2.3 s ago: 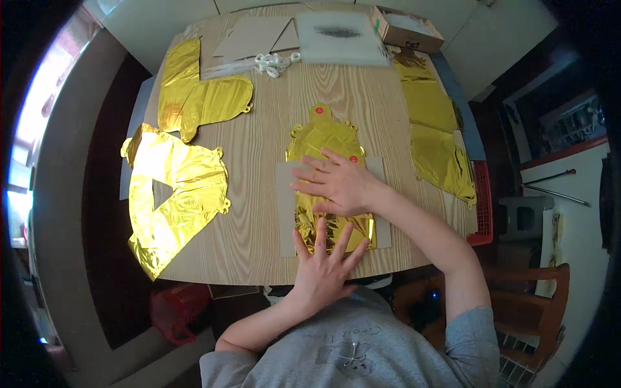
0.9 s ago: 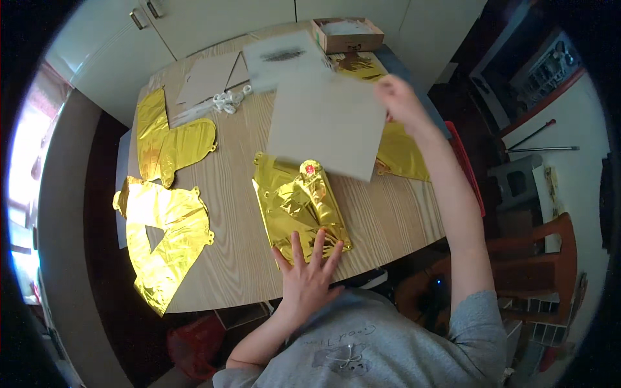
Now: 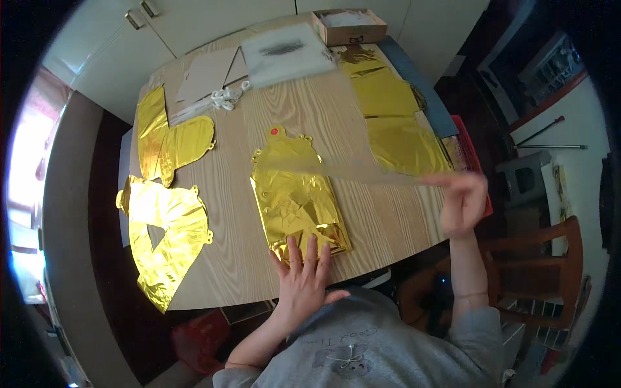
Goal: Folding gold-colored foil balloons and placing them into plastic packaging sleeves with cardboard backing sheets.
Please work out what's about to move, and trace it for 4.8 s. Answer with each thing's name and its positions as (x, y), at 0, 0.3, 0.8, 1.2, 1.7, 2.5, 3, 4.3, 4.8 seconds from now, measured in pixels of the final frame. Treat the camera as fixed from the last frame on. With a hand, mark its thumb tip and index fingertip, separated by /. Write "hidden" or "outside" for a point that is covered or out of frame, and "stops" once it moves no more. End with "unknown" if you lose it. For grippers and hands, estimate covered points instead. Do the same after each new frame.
folded gold foil balloon bundle: (297, 199) (282, 181) (282, 181) (282, 181) (282, 181) (282, 169) (276, 171) stops
printed cardboard backing card: (359, 175) (327, 271) (320, 254) (313, 238) stops
left hand: (346, 291)/(324, 247) (244, 276)/(240, 251) (286, 281)/(271, 252) (308, 273)/(305, 241) (327, 273)/(316, 236) (330, 272)/(317, 233) (330, 271)/(319, 232) (345, 250)/(323, 210) (344, 251)/(323, 211)
right hand: (444, 186)/(445, 180) (389, 283)/(394, 281) (376, 280)/(374, 275) (367, 272)/(360, 266) (342, 223)/(338, 193) (303, 162)/(307, 134) (309, 174)/(311, 164) (319, 178)/(316, 164) (318, 178)/(313, 165)

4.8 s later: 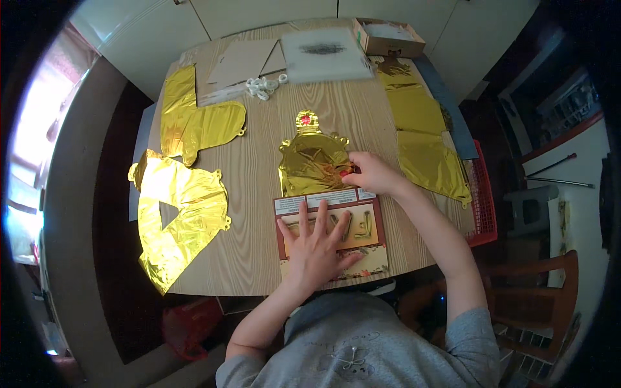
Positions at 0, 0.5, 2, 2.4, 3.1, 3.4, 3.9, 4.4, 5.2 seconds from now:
folded gold foil balloon bundle: (314, 165) (314, 165) (317, 214) (322, 216) (328, 222) (329, 223) (318, 224) (324, 235) (320, 222)
left hand: (360, 255)/(346, 213) (360, 255)/(346, 214) (359, 257)/(342, 221) (300, 260)/(299, 238) (333, 236)/(322, 198) (334, 240)/(322, 199) (315, 249)/(291, 199) (336, 223)/(347, 187) (329, 219)/(346, 193)
right hand: (344, 180)/(340, 167) (342, 180)/(340, 167) (349, 228)/(341, 221) (348, 232)/(344, 223) (345, 241)/(340, 212) (340, 232)/(339, 194) (338, 242)/(332, 198) (337, 245)/(341, 195) (330, 251)/(335, 228)

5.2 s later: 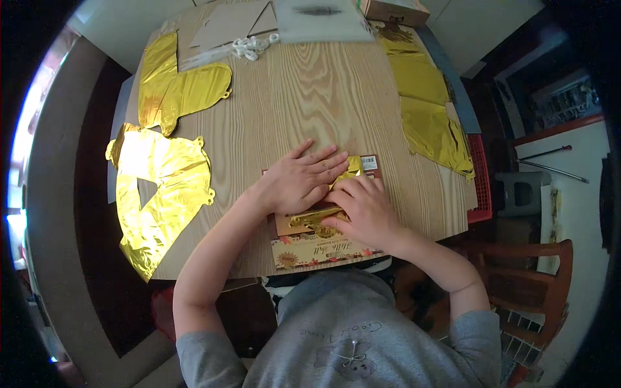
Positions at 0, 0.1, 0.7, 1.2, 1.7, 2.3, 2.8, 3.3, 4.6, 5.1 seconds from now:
left hand: (325, 190)/(344, 161) (325, 188)/(344, 162) (322, 182)/(345, 162) (325, 181)/(346, 159) (329, 189)/(345, 162) (332, 197)/(350, 169) (333, 216)/(353, 201) (334, 218)/(354, 206) (329, 262)/(342, 210) (325, 264)/(330, 214)
right hand: (326, 226)/(332, 200) (325, 217)/(333, 197) (335, 197)/(336, 194) (337, 206)/(333, 202) (338, 232)/(334, 213) (327, 270)/(332, 225) (326, 270)/(333, 226) (356, 174)/(350, 164) (346, 216)/(351, 161) (351, 220)/(350, 161)

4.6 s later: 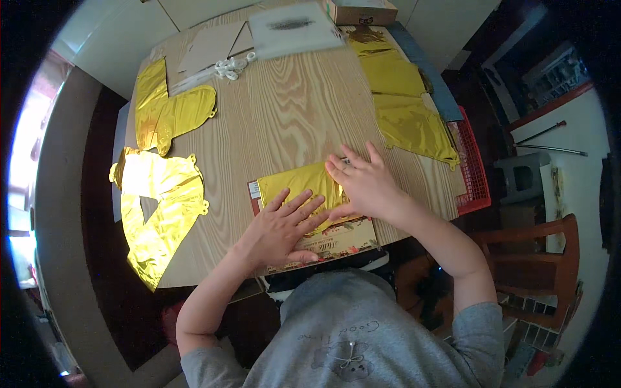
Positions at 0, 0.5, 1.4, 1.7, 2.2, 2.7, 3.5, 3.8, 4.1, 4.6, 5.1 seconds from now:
folded gold foil balloon bundle: (306, 194) (302, 197) (313, 195) (313, 195) (313, 196) (313, 196) (304, 223) (303, 242) (277, 253) (301, 227) (307, 222)
printed cardboard backing card: (314, 223) (314, 223) (314, 223) (314, 223) (314, 223) (320, 234) (456, 198) (414, 162) (349, 190) (316, 215) (319, 216)
left hand: (319, 260)/(327, 209) (314, 262)/(316, 215) (309, 202)/(296, 158) (305, 195)/(306, 158) (321, 200)/(326, 164) (321, 202)/(326, 163) (331, 268)/(323, 215) (309, 270)/(314, 250) (252, 276)/(256, 261) (283, 237)/(295, 228) (276, 232)/(275, 213)
right hand: (333, 215)/(332, 163) (338, 219)/(332, 163) (339, 219)/(334, 163) (338, 219)/(332, 162) (330, 263)/(320, 245) (329, 276)/(321, 262) (493, 234)/(495, 224) (457, 164)/(451, 156) (380, 169)/(375, 152) (348, 214)/(345, 178) (327, 237)/(317, 188)

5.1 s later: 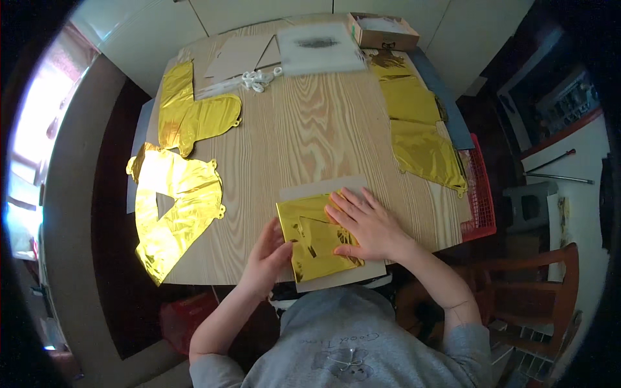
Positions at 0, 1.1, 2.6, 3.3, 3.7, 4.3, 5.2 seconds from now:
folded gold foil balloon bundle: (318, 236) (311, 258) (279, 263) (283, 270) (269, 262) (267, 257) (297, 265)
printed cardboard backing card: (330, 231) (326, 249) (288, 250) (292, 259) (276, 248) (271, 243) (301, 253)
clear plastic sleeve with warning text: hidden hidden (316, 50) (349, 150) (349, 169) (341, 187) (323, 199)
left hand: (288, 243)/(288, 224) (294, 281)/(305, 285) (277, 291)/(281, 285) (282, 294)/(286, 283) (278, 289)/(277, 278) (278, 280)/(283, 275) (302, 290)/(309, 284)
right hand: (335, 252)/(330, 204) (348, 283)/(317, 230) (323, 61)/(329, 61) (329, 178)/(334, 159) (346, 194)/(343, 184) (329, 205)/(332, 199) (309, 221)/(310, 219)

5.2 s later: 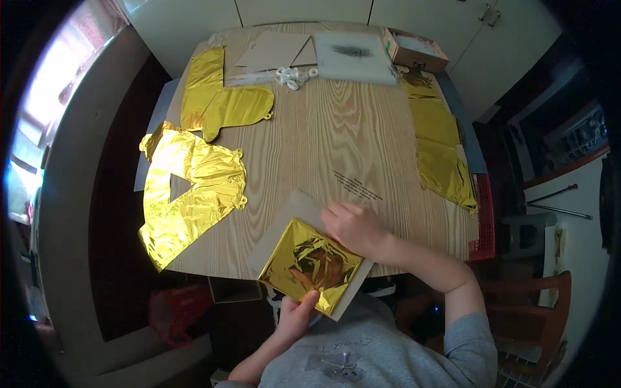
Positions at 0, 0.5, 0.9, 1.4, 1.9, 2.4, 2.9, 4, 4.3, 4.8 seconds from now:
folded gold foil balloon bundle: (310, 266) (305, 266) (303, 265) (309, 273) (310, 260) (312, 254) (314, 244) (314, 233) (316, 231) (325, 216)
printed cardboard backing card: (315, 254) (311, 254) (313, 253) (313, 260) (312, 254) (312, 246) (315, 237) (316, 226) (318, 224) (325, 210)
clear plastic sleeve with warning text: (347, 204) (337, 208) (327, 224) (317, 240) (311, 246) (310, 245) (313, 238) (313, 227) (315, 225) (323, 211)
left hand: (314, 291)/(320, 286) (312, 292)/(317, 286) (313, 291)/(319, 288) (297, 304)/(303, 302) (303, 299)/(310, 301) (302, 294)/(309, 293) (301, 291)/(311, 288) (297, 294)/(303, 271) (299, 290)/(309, 265) (293, 263)/(304, 240)
right hand: (331, 224)/(333, 222) (330, 238)/(328, 233) (317, 258)/(315, 253) (313, 273)/(310, 267) (310, 291)/(305, 282) (311, 294)/(302, 280) (316, 286)/(303, 268) (330, 274)/(322, 260) (332, 273)/(320, 261) (347, 257)/(343, 249)

